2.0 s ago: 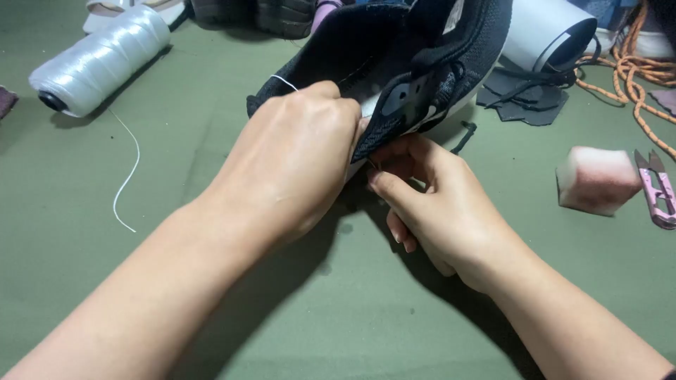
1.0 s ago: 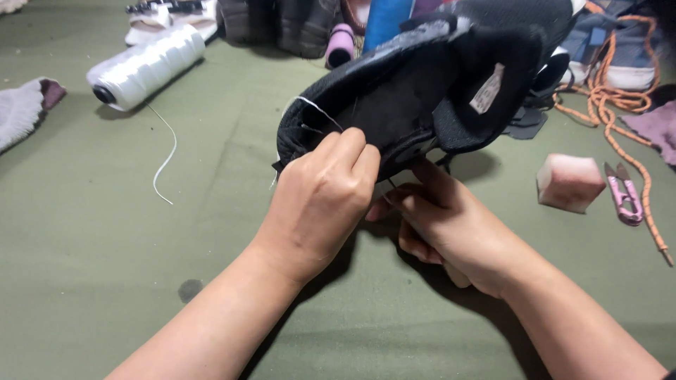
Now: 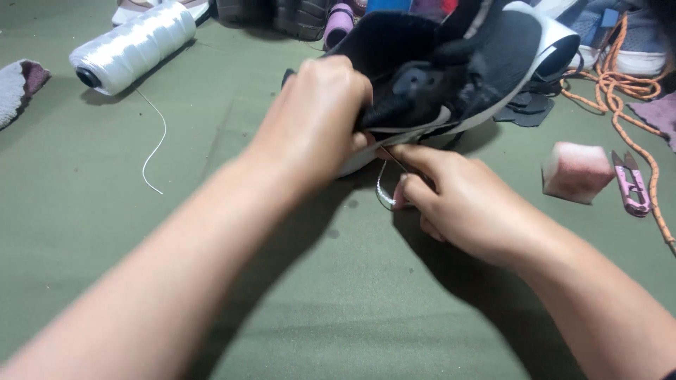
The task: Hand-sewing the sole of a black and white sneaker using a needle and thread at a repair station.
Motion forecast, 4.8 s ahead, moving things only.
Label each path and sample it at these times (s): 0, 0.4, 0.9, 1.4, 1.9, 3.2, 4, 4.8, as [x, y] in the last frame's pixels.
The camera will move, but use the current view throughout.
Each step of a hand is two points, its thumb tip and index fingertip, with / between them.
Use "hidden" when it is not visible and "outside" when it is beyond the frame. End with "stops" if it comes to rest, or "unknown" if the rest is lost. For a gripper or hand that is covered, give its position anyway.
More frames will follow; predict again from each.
black and white sneaker: [433, 79] [412, 105] [417, 103] [415, 103] [412, 104] [420, 109] [441, 120] [422, 135]
wooden-handled sewing awl: [407, 179] [437, 190] [450, 210] [409, 177] [396, 171] [416, 187] hidden [436, 185]
white stitching thread: [381, 190] [407, 195] [407, 190] [405, 198] hidden [412, 214] stops
left hand: [363, 143]/[353, 121] [377, 136]/[353, 112] [374, 127]/[379, 98] [373, 122]/[377, 98] [369, 124]/[374, 97] [364, 141]/[369, 126] [413, 154]/[426, 141] [369, 111]/[371, 134]
right hand: [409, 186]/[377, 171] [427, 164]/[383, 153] [407, 162]/[380, 155] [403, 179]/[387, 166] [407, 180]/[394, 160] [413, 178]/[388, 164] [424, 175]/[421, 199] [418, 193]/[406, 80]

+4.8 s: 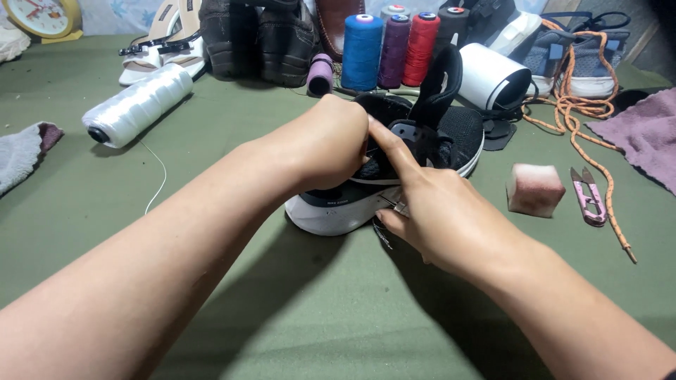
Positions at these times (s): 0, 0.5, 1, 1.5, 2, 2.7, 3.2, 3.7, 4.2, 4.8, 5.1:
black and white sneaker: [389, 164] [389, 133] [376, 114] [383, 112] [393, 108] [360, 144] [354, 149] [357, 147] [358, 152] [360, 148] [364, 148]
wooden-handled sewing awl: [399, 207] [367, 191] [361, 206] [364, 211] [366, 212] [369, 202] [374, 213] [373, 213] [372, 210] [367, 207] [364, 208]
white stitching thread: [382, 234] [382, 234] [382, 234] [382, 234] [382, 234] [382, 234] [314, 203] [249, 174] [242, 188] [295, 208] [317, 216]
left hand: [342, 146]/[345, 166] [347, 139]/[321, 148] [318, 169]/[308, 151] [281, 187]/[305, 183] [284, 180]/[311, 177] [321, 140]/[313, 131] [321, 146]/[309, 134] [322, 139]/[322, 125] [330, 154]/[313, 124] [329, 150]/[321, 140] [340, 124]/[339, 135]
right hand: [384, 215]/[367, 120] [357, 191]/[375, 158] [350, 202]/[367, 171] [355, 214]/[356, 173] [359, 216]/[353, 166] [348, 202]/[365, 111] [362, 215]/[383, 161] [363, 228]/[368, 197] [364, 227]/[370, 189] [356, 222]/[361, 183] [348, 220]/[356, 188]

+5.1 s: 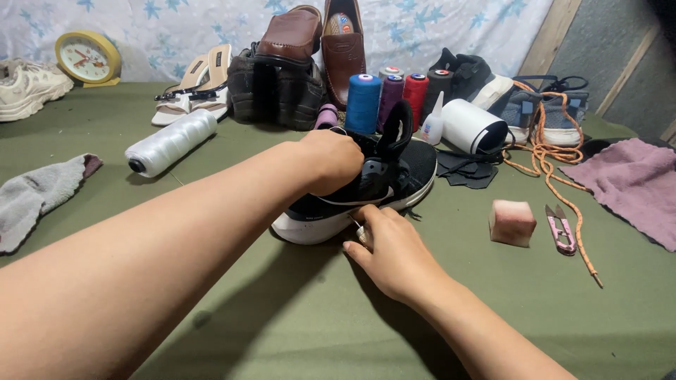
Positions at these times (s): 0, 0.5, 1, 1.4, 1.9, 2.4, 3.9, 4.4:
black and white sneaker: [364, 185] [358, 182] [367, 154] [367, 150] [375, 156] [375, 157] [367, 155] [367, 151]
wooden-handled sewing awl: [364, 235] [359, 232] [383, 237] [377, 257] [386, 278] [386, 281] [396, 281] [391, 286]
white stitching thread: [323, 240] [352, 253] [359, 262] [354, 259] [344, 251] stops
left hand: [344, 163]/[343, 173] [324, 185]/[314, 193] [319, 226]/[310, 225] [300, 206]/[299, 212] [280, 228]/[297, 224] [274, 226]/[297, 210] [283, 210]/[307, 125] [284, 215]/[305, 128]
right hand: [350, 245]/[358, 218] [355, 226]/[354, 218] [364, 231]/[367, 230] [343, 234]/[337, 224] [350, 246]/[349, 239] [344, 240]/[357, 245] [349, 237]/[350, 228] [348, 237]/[350, 233]

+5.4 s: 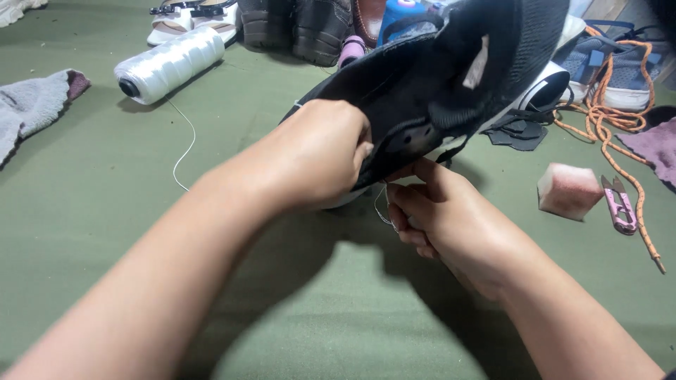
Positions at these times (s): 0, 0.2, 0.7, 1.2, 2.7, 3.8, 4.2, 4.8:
black and white sneaker: [433, 95] [411, 120] [400, 124] [401, 113] [406, 114] [404, 116] [401, 110] [406, 115]
wooden-handled sewing awl: [417, 224] [421, 222] [423, 235] [410, 209] [406, 228] [413, 221] [440, 192] [438, 206]
white stitching thread: [380, 209] [396, 214] [409, 219] [399, 189] [394, 174] [394, 196] [400, 193] [402, 196]
left hand: [360, 145]/[345, 165] [364, 123]/[352, 142] [389, 144]/[361, 123] [379, 131]/[360, 110] [371, 151]/[352, 121] [372, 150]/[360, 116] [367, 150]/[363, 116] [366, 156]/[361, 120]
right hand: [398, 197]/[390, 198] [398, 185]/[380, 188] [391, 175]/[379, 175] [387, 157]/[374, 153] [389, 166]/[369, 160] [393, 165]/[369, 157] [399, 153]/[380, 150] [399, 168]/[382, 158]

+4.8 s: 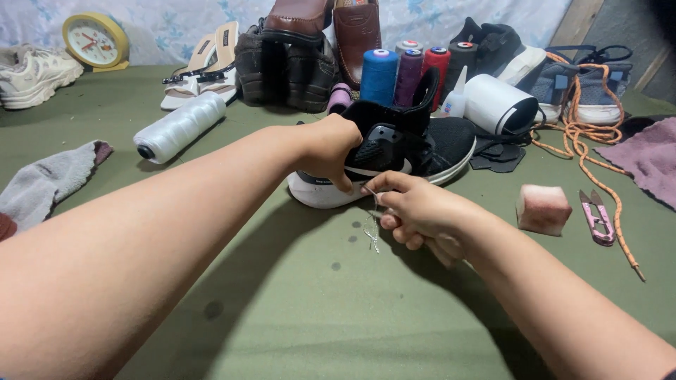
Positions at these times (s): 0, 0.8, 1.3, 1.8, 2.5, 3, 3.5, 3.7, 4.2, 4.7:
black and white sneaker: [386, 153] [372, 149] [367, 144] [363, 187] [358, 189] [354, 190] [353, 189] [353, 187] [357, 185] [377, 181]
wooden-handled sewing awl: [420, 232] [454, 219] [481, 208] [426, 158] [431, 171] [417, 155] [404, 152] [401, 152] [442, 175] [446, 198]
white stitching thread: [374, 230] [381, 216] [381, 216] [401, 201] [402, 207] [397, 199] stops
left hand: [353, 192]/[347, 160] [351, 184]/[343, 155] [379, 166]/[359, 155] [386, 186]/[373, 178] [378, 185]/[360, 183] [366, 186]/[360, 182] [366, 188]/[368, 183] [365, 188]/[364, 184] [364, 187]/[368, 184] [383, 182]/[377, 187]
right hand: [381, 201]/[367, 193] [422, 167]/[408, 160] [439, 196]/[435, 194] [381, 167]/[386, 170] [381, 156]/[382, 163] [374, 156]/[376, 156] [368, 162]/[374, 169] [366, 166]/[370, 167] [400, 132]/[404, 132] [415, 212]/[419, 178]

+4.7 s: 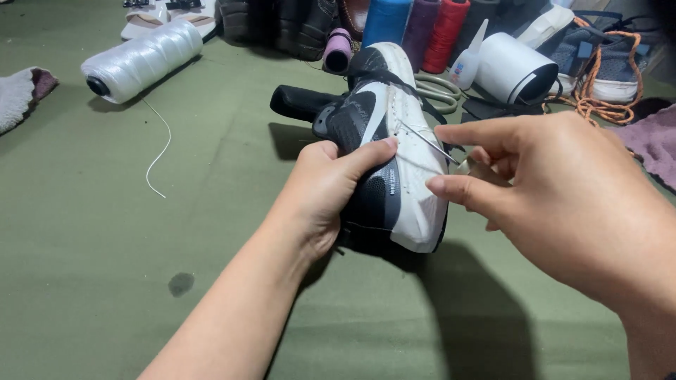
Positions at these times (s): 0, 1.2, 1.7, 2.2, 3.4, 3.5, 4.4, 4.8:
black and white sneaker: [386, 142] [393, 140] [400, 138] [408, 134] [433, 134] [432, 133] [430, 133] [386, 127]
wooden-handled sewing awl: [470, 167] [486, 168] [504, 176] [512, 176] [539, 178] [540, 179] [533, 186] [635, 160]
white stitching thread: [420, 164] [431, 155] [441, 154] [447, 146] [459, 159] [460, 160] [464, 168] [419, 137]
left hand: [394, 143]/[383, 149] [419, 150]/[398, 152] [427, 155]/[398, 160] [439, 158]/[386, 179] [442, 170]/[385, 164] [443, 169]/[392, 165] [439, 169]/[394, 165] [405, 150]/[375, 150]
right hand: [432, 182]/[437, 141] [441, 168]/[452, 175] [460, 185]/[468, 171] [470, 176]/[463, 105] [521, 179]/[481, 156] [524, 180]/[479, 158] [512, 179]/[467, 159] [619, 90]/[627, 42]

